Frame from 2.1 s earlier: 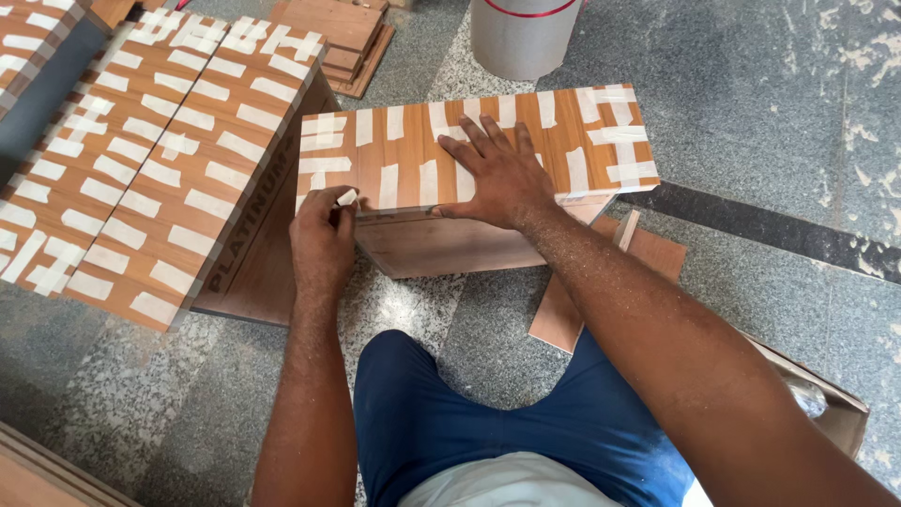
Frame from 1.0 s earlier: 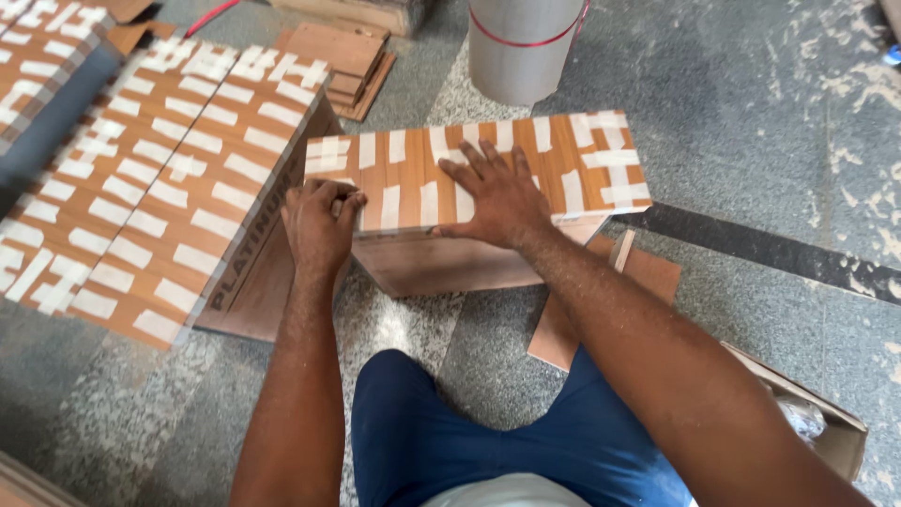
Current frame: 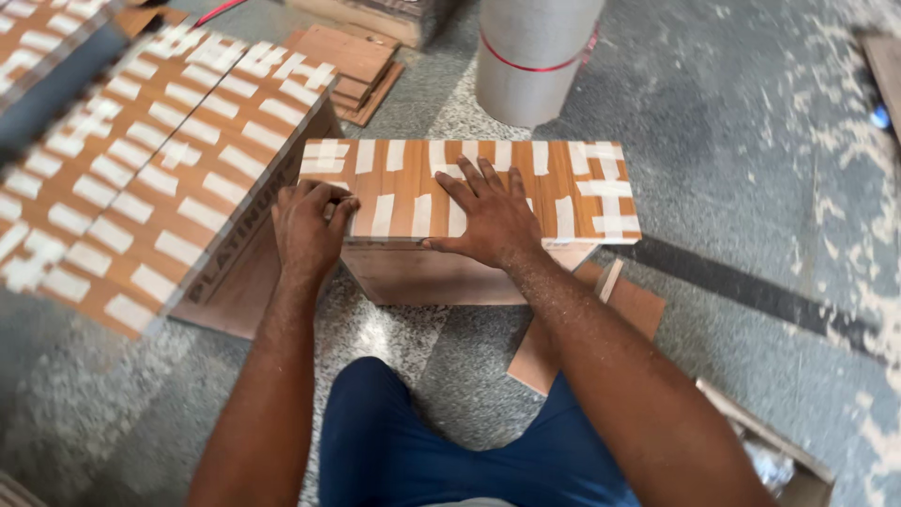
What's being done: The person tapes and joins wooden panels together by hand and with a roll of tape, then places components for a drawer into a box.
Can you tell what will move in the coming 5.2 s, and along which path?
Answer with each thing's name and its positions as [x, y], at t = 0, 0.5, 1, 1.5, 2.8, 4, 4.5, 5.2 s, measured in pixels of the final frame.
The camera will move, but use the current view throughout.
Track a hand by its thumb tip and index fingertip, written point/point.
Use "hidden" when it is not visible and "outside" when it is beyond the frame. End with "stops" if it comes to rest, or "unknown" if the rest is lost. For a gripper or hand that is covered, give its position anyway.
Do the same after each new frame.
left hand: [356, 203]/[347, 200] [354, 203]/[342, 202] [355, 201]/[346, 201] [356, 201]/[349, 199] [270, 239]/[259, 243] [340, 197]/[337, 191] [328, 176]/[310, 176] [300, 230]/[306, 239]
right hand: [426, 252]/[442, 176] [423, 252]/[438, 174] [424, 252]/[441, 176] [426, 251]/[443, 173] [406, 254]/[406, 189] stops

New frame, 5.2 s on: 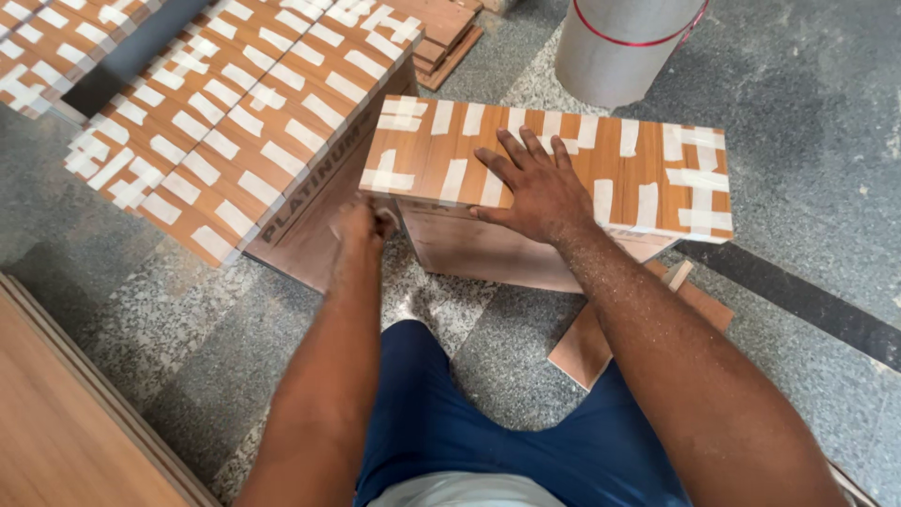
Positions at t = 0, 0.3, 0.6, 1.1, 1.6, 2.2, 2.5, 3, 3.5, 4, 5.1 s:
bunch of masking tape strips: hidden hidden [345, 229] hidden hidden hidden hidden [375, 176] [323, 207] [363, 230] hidden
left hand: [361, 188]/[365, 197] [382, 243]/[390, 243] [300, 203]/[319, 200] [403, 184]/[405, 178] [395, 192]/[402, 187] [391, 190]/[409, 178] [396, 191]/[396, 176] [378, 193]/[382, 147] [302, 165]/[314, 157] [344, 200]/[351, 200] [378, 154]/[379, 153]

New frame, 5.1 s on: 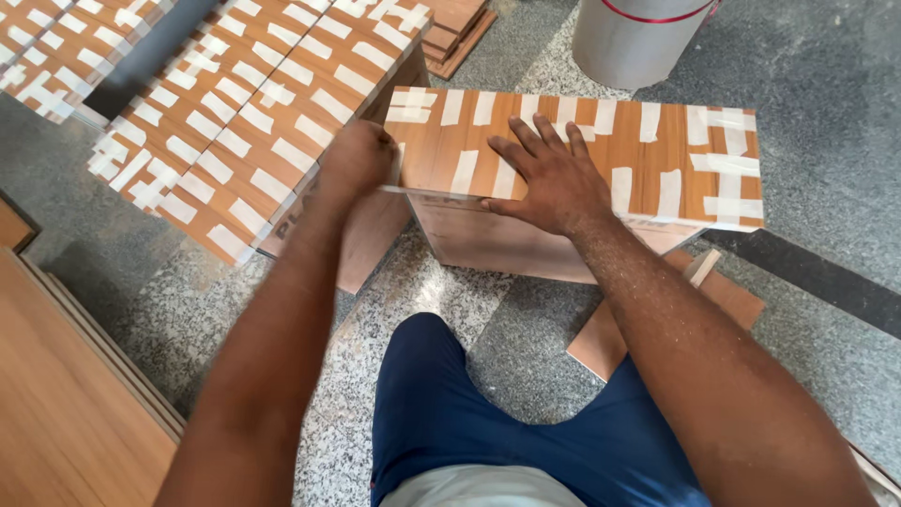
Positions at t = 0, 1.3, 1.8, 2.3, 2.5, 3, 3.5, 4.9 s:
bunch of masking tape strips: hidden [396, 222] hidden hidden hidden hidden [455, 182] hidden
left hand: [395, 146]/[395, 145] [399, 215]/[395, 214] [409, 159]/[427, 144] [467, 153]/[472, 147] [463, 155]/[472, 150] [474, 164]/[467, 144] [462, 175]/[461, 165] [493, 163]/[501, 151]
right hand: [482, 212]/[495, 140] [480, 209]/[490, 135] [482, 212]/[491, 139] [482, 213]/[495, 139] [483, 212]/[494, 138] [481, 215]/[493, 142] [486, 220]/[493, 139] [487, 222]/[515, 122]

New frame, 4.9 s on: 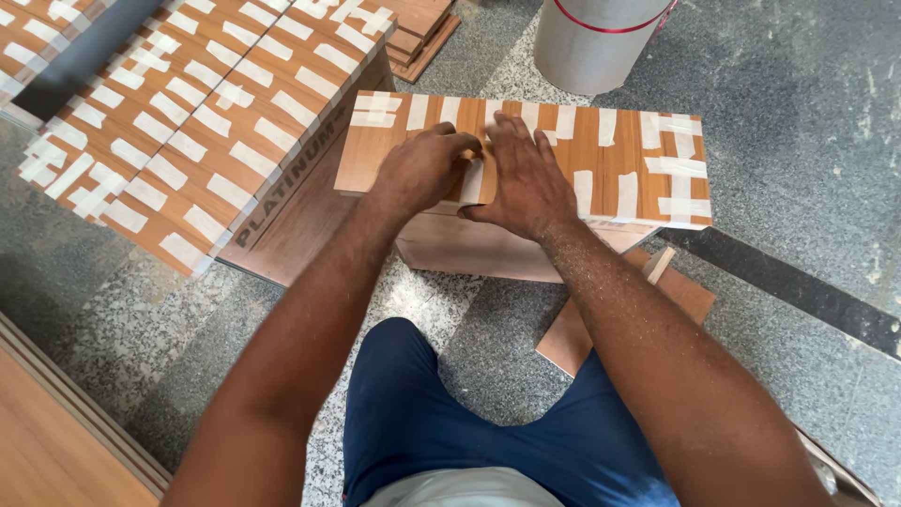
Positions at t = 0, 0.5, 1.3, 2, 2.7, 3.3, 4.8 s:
bunch of masking tape strips: hidden hidden [466, 196] [429, 273] hidden hidden [527, 202]
left hand: [466, 162]/[474, 150] [472, 170]/[479, 153] [465, 187]/[466, 184] [452, 264]/[437, 269] [522, 157]/[526, 150] [508, 166]/[508, 152] [534, 210]/[530, 200]
right hand: [462, 220]/[487, 122] [459, 223]/[495, 113] [480, 223]/[486, 128] [487, 194]/[514, 148] [566, 138]/[553, 137] [553, 155]/[550, 134] [550, 200]/[579, 140]

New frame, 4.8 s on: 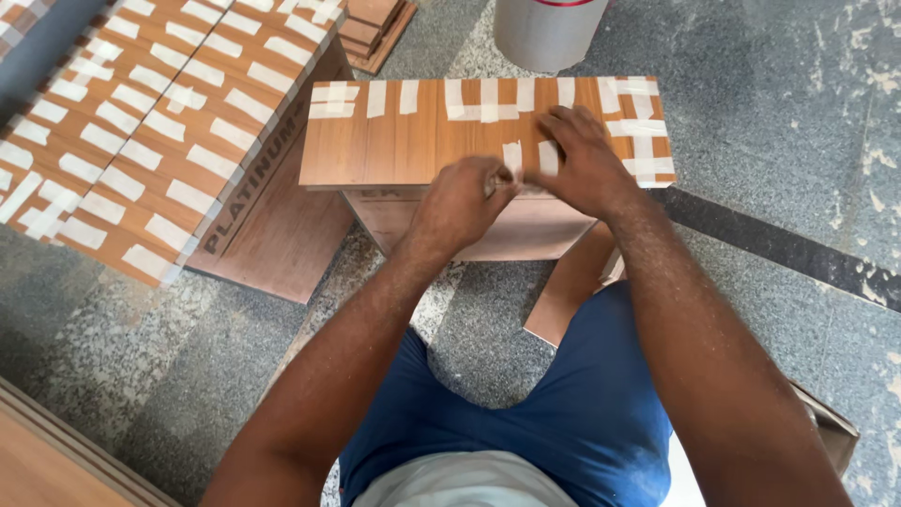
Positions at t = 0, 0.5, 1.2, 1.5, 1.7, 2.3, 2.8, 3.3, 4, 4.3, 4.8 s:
bunch of masking tape strips: [498, 180] [503, 170] [508, 156] [499, 188] [493, 209] [517, 187] hidden hidden [476, 235] [549, 204] [511, 146]
left hand: [506, 188]/[501, 179] [514, 138]/[513, 140] [506, 161]/[507, 141] [512, 162]/[511, 163] [505, 229]/[501, 222] [527, 192]/[527, 177] [554, 143]/[549, 141] [544, 152]/[537, 138] [519, 262]/[507, 243] [559, 210]/[559, 188] [599, 139]/[597, 139]
right hand: [521, 177]/[545, 115] [526, 201]/[558, 111] [527, 202]/[558, 115] [524, 203]/[556, 115] [523, 202]/[556, 114] [579, 134]/[592, 93] [584, 141]/[590, 86] [571, 148]/[575, 87] [583, 153]/[569, 109] [666, 126]/[668, 94] [643, 127]/[645, 133]

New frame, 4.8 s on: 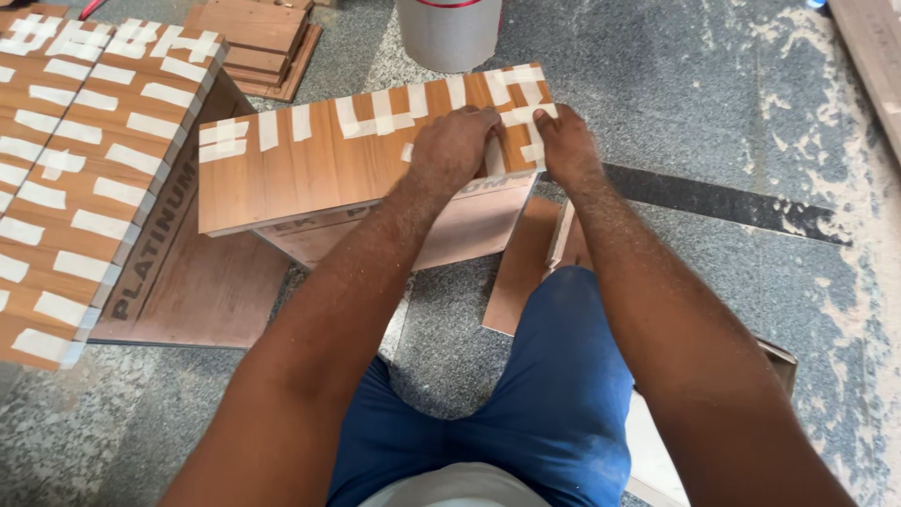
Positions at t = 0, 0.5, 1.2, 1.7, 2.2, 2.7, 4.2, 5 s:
wooden drawer with taped laminate front: [383, 166] [383, 166] [383, 166] [385, 163] [391, 162] [409, 184] [407, 176] [407, 176]
bunch of masking tape strips: [410, 152] [412, 195] [414, 247] [378, 244] [348, 216] [341, 178] [431, 295] [458, 251]
left hand: [493, 130]/[493, 130] [495, 142]/[486, 128] [493, 241]/[480, 233] [344, 178]/[365, 217] [326, 143]/[347, 174] [340, 111]/[343, 138] [447, 305]/[438, 309] [462, 250]/[462, 242]
right hand: [538, 110]/[545, 115] [541, 112]/[545, 114] [545, 112]/[542, 120] [559, 110]/[545, 146] [558, 177]/[536, 201] [487, 277]/[466, 294] [485, 284]/[446, 312] [465, 331]/[454, 342]

